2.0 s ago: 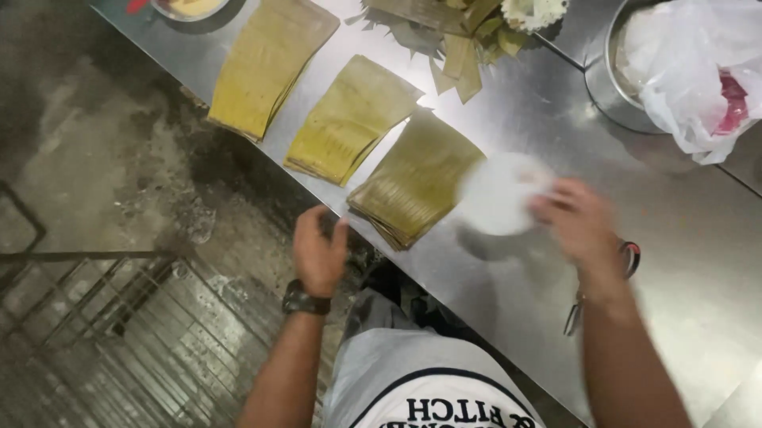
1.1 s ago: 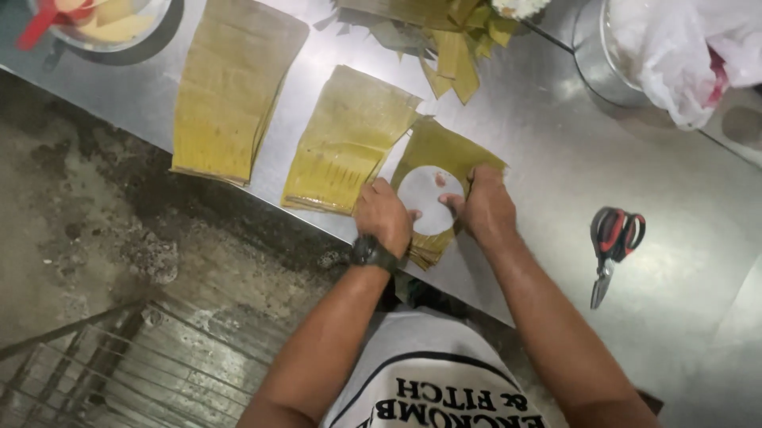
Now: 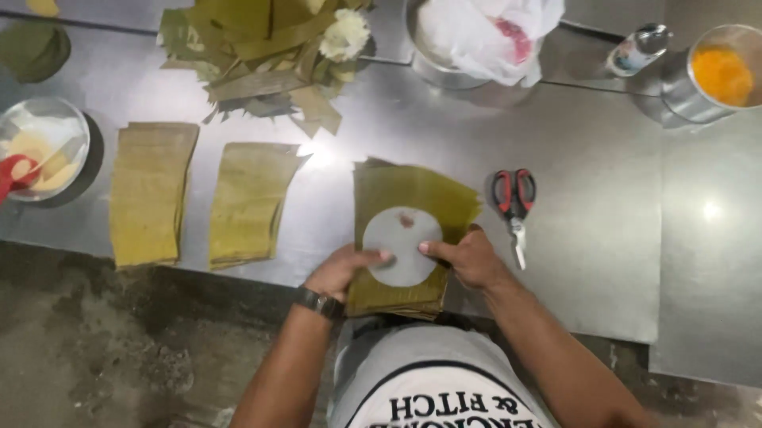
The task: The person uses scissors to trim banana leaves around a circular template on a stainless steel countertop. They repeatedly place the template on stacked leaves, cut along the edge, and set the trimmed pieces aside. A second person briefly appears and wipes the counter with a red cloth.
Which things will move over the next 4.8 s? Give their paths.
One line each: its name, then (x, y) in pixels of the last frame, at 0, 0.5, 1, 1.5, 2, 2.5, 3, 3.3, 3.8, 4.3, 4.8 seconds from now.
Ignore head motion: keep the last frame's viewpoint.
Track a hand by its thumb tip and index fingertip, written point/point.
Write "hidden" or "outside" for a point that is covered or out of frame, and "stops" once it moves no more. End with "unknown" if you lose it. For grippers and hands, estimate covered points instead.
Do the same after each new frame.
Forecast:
white circular template: (402, 246) (403, 242) (410, 234) (409, 231) (410, 227) (411, 233) (414, 242) (415, 240) (418, 241) (414, 229) (405, 212)
stack of green banana leaves: (406, 235) (412, 231) (414, 224) (412, 222) (413, 218) (415, 225) (417, 234) (414, 232) (413, 235) (407, 225) (388, 209)
red and black scissors: (516, 212) (518, 225) (515, 257) (555, 246) (504, 271) (486, 257) (487, 257) (490, 255) (504, 246) (503, 236) (497, 229)
left hand: (386, 253)/(396, 242) (398, 253)/(398, 233) (401, 248)/(400, 225) (403, 246)/(401, 224) (401, 243)/(402, 222) (400, 248)/(403, 227) (399, 254)/(406, 230) (398, 253)/(406, 228) (400, 247)/(411, 228) (396, 234)/(410, 216) (386, 212)/(402, 198)
right hand: (423, 246)/(421, 232) (553, 206)/(532, 191) (546, 270)/(545, 255) (544, 274)/(539, 251) (497, 295)/(495, 271) (478, 280)/(478, 274) (478, 283)/(482, 280) (480, 281)/(482, 278) (494, 277)/(498, 271) (491, 264)/(497, 255) (481, 252)/(491, 243)

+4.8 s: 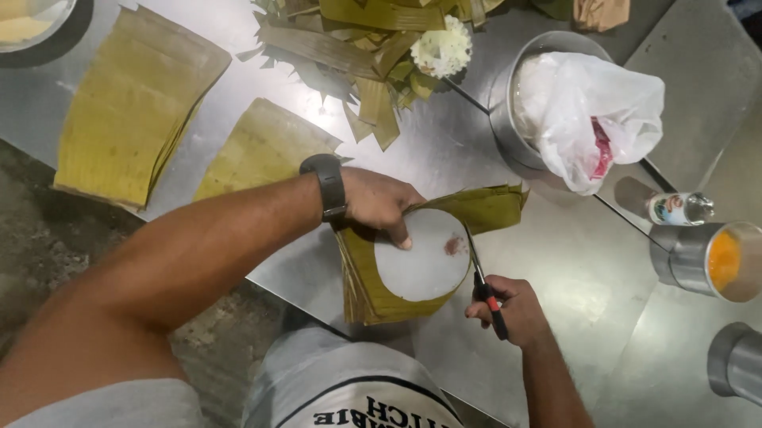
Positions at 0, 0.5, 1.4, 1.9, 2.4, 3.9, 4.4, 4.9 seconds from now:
white circular template: (423, 254) (417, 247) (416, 251) (465, 270) (470, 296) (463, 291) (451, 296) (448, 288)
stack of green banana leaves: (414, 254) (405, 247) (403, 251) (440, 257) (452, 279) (449, 268) stops
red and black scissors: (485, 288) (482, 279) (491, 239) (576, 247) (570, 292) (502, 329) (506, 331) (504, 322)
left hand: (406, 249)/(424, 234) (405, 238)/(425, 234) (408, 245)/(425, 239) (334, 226)/(383, 197) (444, 334)/(443, 292) (427, 309)/(433, 299) (417, 297)/(422, 284) (421, 284)/(431, 254)
right hand: (466, 312)/(477, 306) (463, 304)/(476, 297) (471, 269)/(472, 250) (507, 279)/(514, 247) (502, 308)/(518, 293) (485, 348)/(480, 349) (490, 366)/(485, 339) (481, 347)/(489, 338)

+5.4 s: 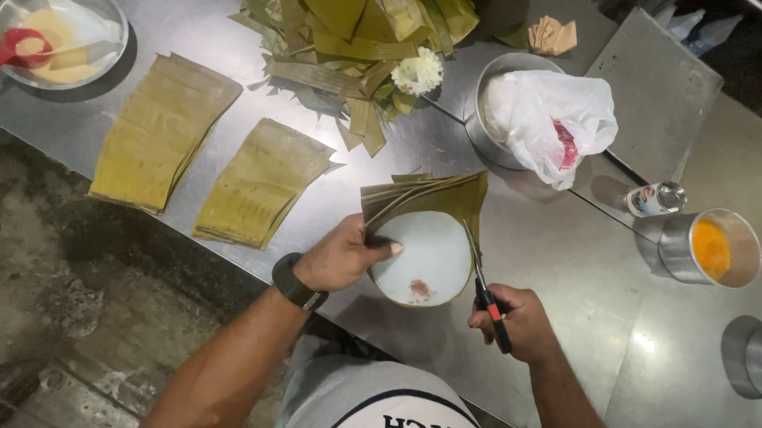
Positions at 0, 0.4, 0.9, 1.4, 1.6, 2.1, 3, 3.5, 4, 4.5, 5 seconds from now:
white circular template: (421, 258) (424, 278) (422, 282) (420, 287) (411, 286) (408, 269) (445, 313) (470, 307) (473, 259) (499, 250) (506, 254)
stack of green banana leaves: (424, 241) (430, 260) (428, 267) (426, 272) (418, 272) (415, 259) (453, 303) (475, 296) (477, 237) (501, 218) (507, 224)
red and black scissors: (486, 294) (492, 295) (495, 307) (495, 305) (495, 309) (481, 295) (517, 286) (534, 291) (551, 331) (522, 345) (507, 324)
left hand: (400, 250)/(413, 228) (405, 265)/(425, 245) (407, 267)/(428, 245) (403, 272)/(417, 256) (400, 268)/(415, 256) (403, 251)/(416, 242) (442, 295)/(469, 269) (467, 316)/(475, 294) (462, 273)/(466, 251) (483, 274)/(485, 243) (492, 278)/(493, 241)
right hand: (468, 322)/(478, 317) (479, 330)/(486, 311) (482, 338)/(483, 322) (481, 336)/(489, 319) (480, 335)/(500, 329) (472, 318)/(485, 318) (480, 305)/(476, 287) (501, 304)/(504, 293) (524, 352)/(518, 335) (529, 391)/(483, 341) (489, 348)/(478, 335)

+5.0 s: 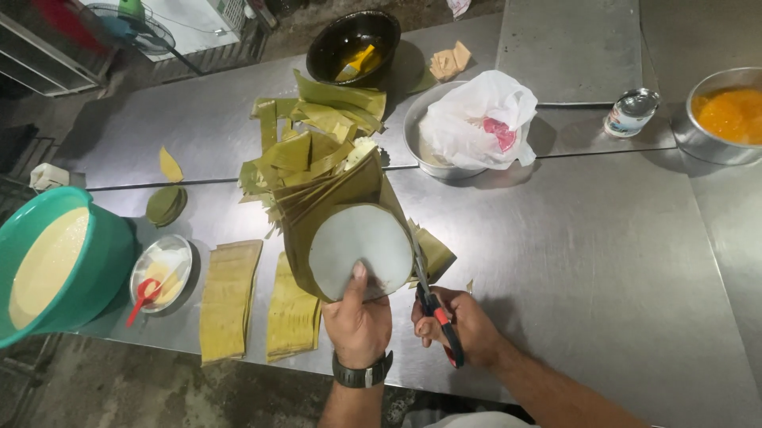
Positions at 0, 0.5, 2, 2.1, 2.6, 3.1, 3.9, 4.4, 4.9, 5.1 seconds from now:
white circular template: (361, 252) (365, 257) (377, 277) (376, 279) (390, 297) (397, 308) (369, 255) (381, 258) (379, 258) (394, 273)
stack of green banana leaves: (348, 234) (351, 238) (378, 259) (378, 261) (395, 282) (401, 295) (373, 249) (382, 255) (381, 255) (394, 270)
red and black scissors: (431, 302) (437, 297) (467, 309) (469, 310) (477, 300) (475, 303) (462, 271) (449, 264) (467, 275) (469, 291)
left hand: (357, 271)/(349, 249) (359, 276)/(352, 256) (366, 284)/(369, 271) (364, 285)/(368, 273) (376, 299)/(386, 287) (382, 307)/(391, 285) (359, 252)/(379, 237) (372, 251)/(394, 239) (370, 252)/(387, 239) (385, 269)/(394, 262)
right hand: (417, 325)/(419, 321) (427, 325)/(430, 323) (462, 342)/(466, 331) (467, 338)/(467, 326) (473, 330)/(478, 321) (474, 329)/(474, 322) (452, 296)/(465, 286) (436, 283)/(455, 282) (464, 292)/(467, 299) (470, 316)/(468, 308)

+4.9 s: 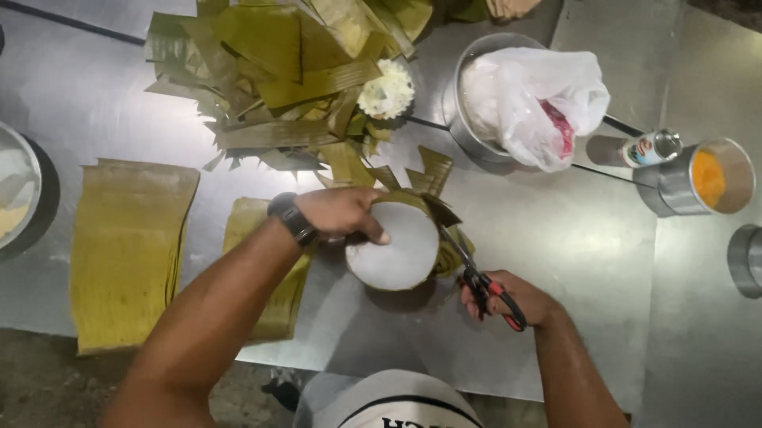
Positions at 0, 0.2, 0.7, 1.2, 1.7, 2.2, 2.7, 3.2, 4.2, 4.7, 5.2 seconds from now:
white circular template: (392, 245) (406, 267) (427, 304) (417, 299) (413, 280) (346, 320) (347, 307) (353, 308) (377, 308) (388, 294) (389, 280)
stack of green banana leaves: (394, 241) (407, 264) (428, 301) (419, 296) (413, 277) (348, 316) (348, 304) (354, 306) (378, 307) (389, 294) (391, 280)
red and black scissors: (479, 281) (476, 298) (515, 314) (465, 288) (450, 254) (400, 274) (404, 279) (434, 333) (445, 314) (454, 299) (452, 283)
left hand: (386, 239)/(399, 217) (402, 265)/(403, 250) (424, 305)/(434, 275) (419, 299)/(419, 281) (399, 276)/(417, 250) (300, 313)/(320, 287) (340, 326)/(327, 286) (344, 330)/(330, 287) (365, 324)/(362, 288) (373, 303)/(376, 267) (374, 287)/(380, 257)
right hand: (481, 305)/(466, 300) (474, 326)/(462, 308) (509, 339)/(492, 324) (457, 307)/(455, 308) (399, 264)/(412, 261) (371, 312)/(386, 291) (372, 303)/(389, 292) (432, 354)/(420, 335) (439, 333)/(437, 321) (450, 321)/(442, 304) (446, 307)/(446, 295)

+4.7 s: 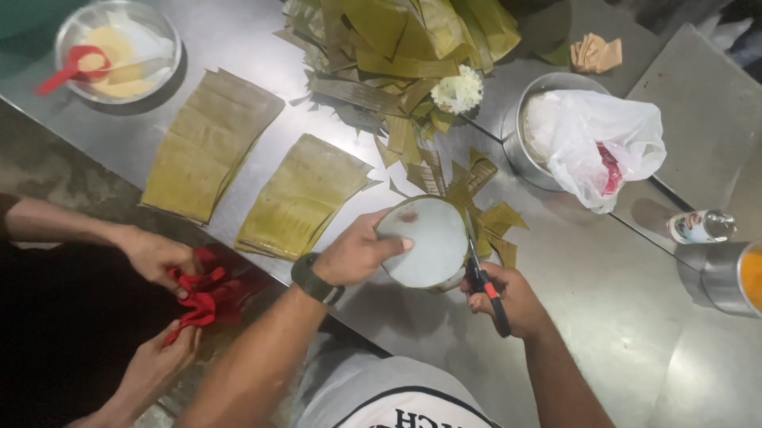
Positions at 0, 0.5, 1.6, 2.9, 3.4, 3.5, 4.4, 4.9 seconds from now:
white circular template: (423, 243) (427, 235) (407, 234) (290, 228) (256, 196) (252, 186) (213, 145) (181, 98)
stack of green banana leaves: (424, 243) (428, 235) (407, 234) (284, 218) (248, 184) (244, 174) (222, 133) (182, 90)
red and black scissors: (481, 276) (482, 268) (512, 282) (534, 244) stops
left hand: (409, 243)/(419, 217) (412, 234)/(423, 214) (394, 245)/(393, 210) (291, 237)/(306, 225) (252, 202)/(264, 189) (249, 193)/(258, 180) (216, 141)/(233, 138) (162, 77)/(200, 84)
right hand: (469, 301)/(465, 288) (468, 291)/(471, 283) (506, 308)/(532, 297) (300, 222)/(293, 196) (260, 188)/(250, 147) (257, 181)/(251, 142) (216, 127)/(214, 106) (203, 101)/(200, 86)

